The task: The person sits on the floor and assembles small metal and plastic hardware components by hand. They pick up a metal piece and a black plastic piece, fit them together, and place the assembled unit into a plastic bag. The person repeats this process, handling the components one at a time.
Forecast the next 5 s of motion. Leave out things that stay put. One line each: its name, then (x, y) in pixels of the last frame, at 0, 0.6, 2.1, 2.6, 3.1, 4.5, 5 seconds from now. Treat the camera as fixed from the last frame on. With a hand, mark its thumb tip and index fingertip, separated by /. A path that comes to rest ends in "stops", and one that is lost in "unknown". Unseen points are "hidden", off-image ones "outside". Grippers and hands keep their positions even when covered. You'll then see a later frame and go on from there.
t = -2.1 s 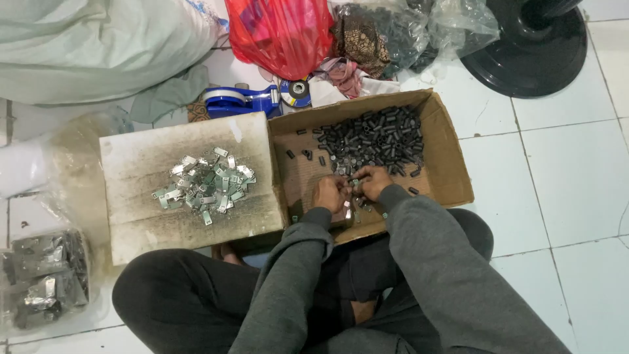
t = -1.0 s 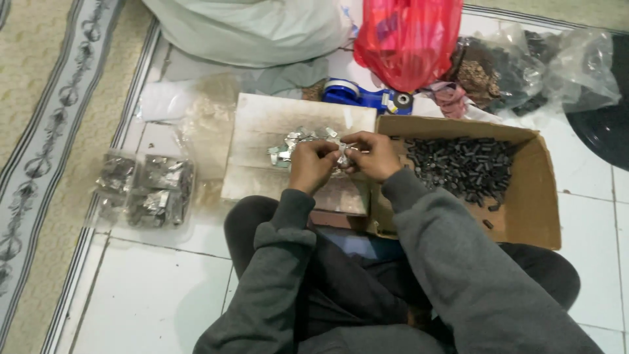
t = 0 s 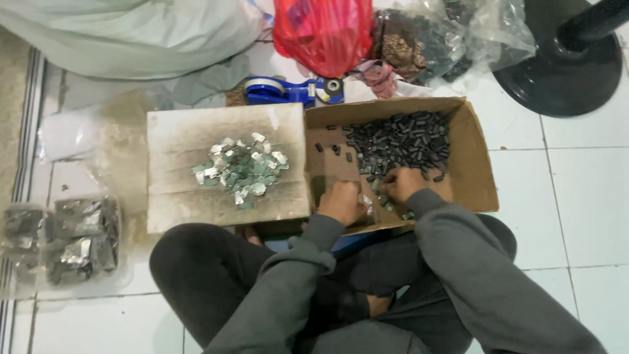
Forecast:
small metal plates: hidden (369, 178) (374, 179) (359, 166) (266, 170) hidden hidden
left hand: (361, 205)/(357, 193) (365, 197)/(363, 194) (365, 179)/(365, 180) (361, 170)/(355, 166) (261, 175)/(258, 170) (364, 201)/(365, 204) (366, 190)/(365, 197)
right hand: (383, 187)/(386, 183) (382, 173)/(385, 166) (382, 172)/(380, 169) (361, 167)/(365, 160) (273, 167)/(264, 158) (392, 196)/(393, 189) (390, 183)/(390, 187)

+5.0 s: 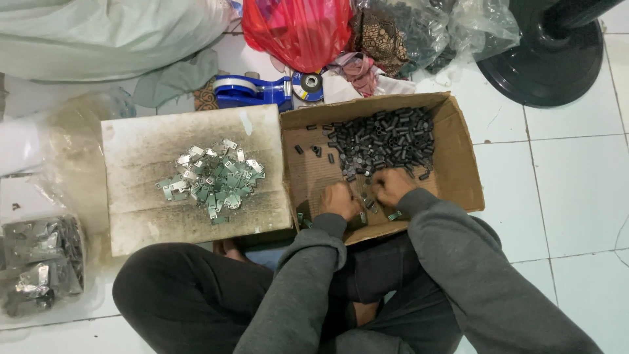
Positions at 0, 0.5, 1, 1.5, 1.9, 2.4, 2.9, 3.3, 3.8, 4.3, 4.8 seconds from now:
small metal plates: hidden hidden hidden (366, 188) (368, 192) (370, 178) (333, 181) (239, 180) hidden hidden hidden
left hand: (351, 195)/(349, 202) (354, 211)/(356, 201) (359, 213)/(358, 214) (365, 209)/(360, 214) (365, 211)/(360, 217) (360, 186)/(357, 181) (337, 186)/(329, 174) (239, 188)/(232, 179) (213, 200)/(197, 184) (314, 211)/(321, 200) (306, 181)/(312, 169)
right hand: (375, 185)/(375, 188) (377, 188)/(382, 183) (374, 201)/(379, 197) (371, 190)/(370, 183) (372, 190)/(372, 187) (376, 166)/(382, 158) (335, 182)/(339, 174) (245, 178)/(247, 170) (316, 159)/(311, 151) (361, 224)/(360, 211) (319, 221)/(330, 217)

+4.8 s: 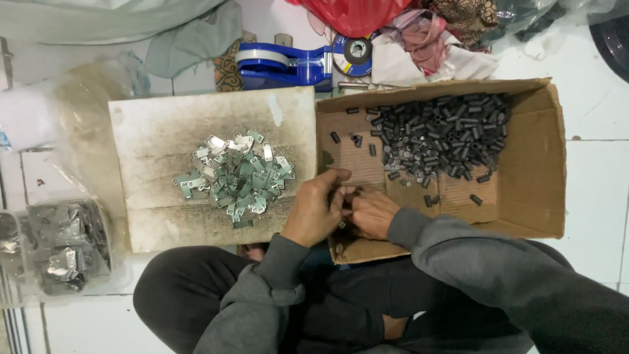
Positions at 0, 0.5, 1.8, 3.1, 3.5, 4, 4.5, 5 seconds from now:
small metal plates: hidden hidden (372, 174) (273, 184) hidden hidden hidden hidden
left hand: (342, 189)/(350, 175) (350, 188)/(352, 174) (372, 193)/(368, 169) (272, 193)/(270, 181) (222, 200)/(215, 178) (355, 229)/(358, 227) (354, 218)/(354, 224) (356, 216)/(354, 225)
right hand: (351, 222)/(363, 219) (352, 231)/(360, 228) (376, 171)/(376, 158) (275, 181)/(275, 171) (299, 180)/(292, 169) (385, 226)/(384, 220) (374, 223)/(385, 220) (379, 228)/(389, 226)

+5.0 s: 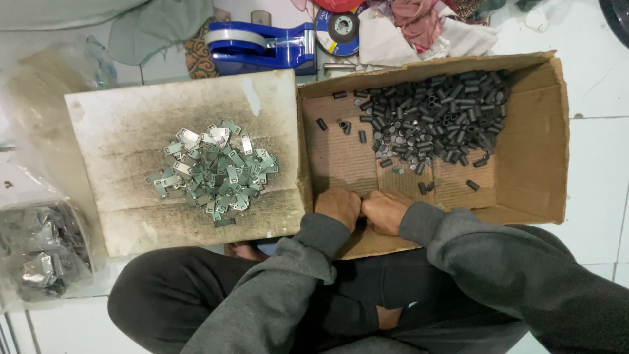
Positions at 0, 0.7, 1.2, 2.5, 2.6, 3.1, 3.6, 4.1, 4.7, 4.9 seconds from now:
small metal plates: hidden hidden (369, 198) (363, 192) (362, 191) (362, 186) (381, 152) (316, 185) (208, 218) hidden
left hand: (346, 207)/(345, 217) (347, 212)/(346, 221) (351, 214)/(348, 221) (344, 198)/(345, 207) (345, 197)/(346, 207) (358, 211)/(356, 219) (364, 176)/(361, 172) (308, 199)/(312, 196) (177, 221)/(163, 203) (212, 226)/(206, 209)
right hand: (370, 220)/(380, 217) (368, 219)/(372, 217) (371, 194)/(373, 189) (368, 211)/(374, 212) (371, 195)/(371, 192) (374, 184)/(374, 187) (388, 156)/(384, 157) (331, 188)/(330, 184) (219, 185)/(201, 172) (296, 170)/(288, 159)

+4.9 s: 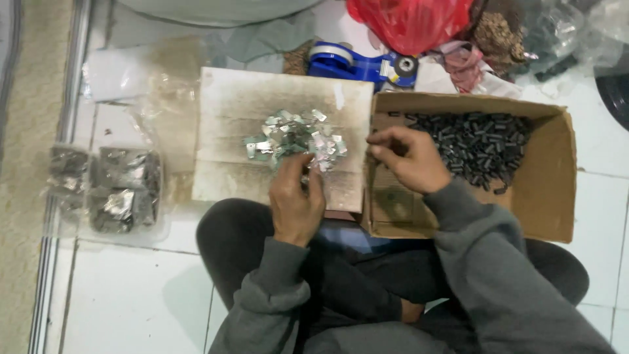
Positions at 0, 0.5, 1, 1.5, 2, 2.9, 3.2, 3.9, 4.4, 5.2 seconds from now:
pile of black plastic pieces: (475, 147) (475, 147) (475, 147) (475, 147) (475, 147) (475, 147) (471, 141) (471, 144) (442, 156) (437, 155)
left hand: (315, 169)/(314, 155) (395, 171)/(397, 171) (393, 160)/(397, 157) (393, 158)/(397, 157) (390, 163)/(394, 160) (406, 187)/(391, 150) (421, 197)/(396, 141) (421, 197)/(398, 156) (393, 192)/(390, 164) (412, 202)/(389, 154)
right hand: (375, 148)/(370, 138) (380, 211)/(381, 208) (384, 206)/(390, 203) (376, 200)/(374, 201) (401, 162)/(403, 133) (420, 188)/(426, 182) (455, 157)/(473, 150) (431, 153)/(453, 136) (477, 143)/(486, 130) (490, 127)/(530, 122)

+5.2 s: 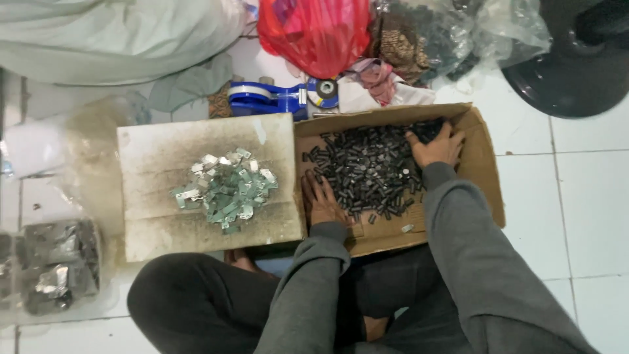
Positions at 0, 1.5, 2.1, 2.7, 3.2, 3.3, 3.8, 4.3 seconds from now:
small metal plates: hidden hidden hidden hidden (340, 158) (341, 160) (346, 171) (350, 183)
left hand: (356, 217)/(324, 176) (358, 229)/(314, 185) (337, 228)/(314, 195) (355, 163)/(356, 158) (344, 170)/(345, 170) (343, 166)/(343, 163) (346, 184)/(347, 186) (344, 181)/(349, 182)
right hand: (409, 134)/(445, 123) (362, 151)/(376, 131) (344, 217)/(336, 209) (375, 139)/(376, 135) (379, 165)/(379, 159) (374, 180)/(378, 174) (384, 170)/(385, 161) (357, 186)/(357, 179)

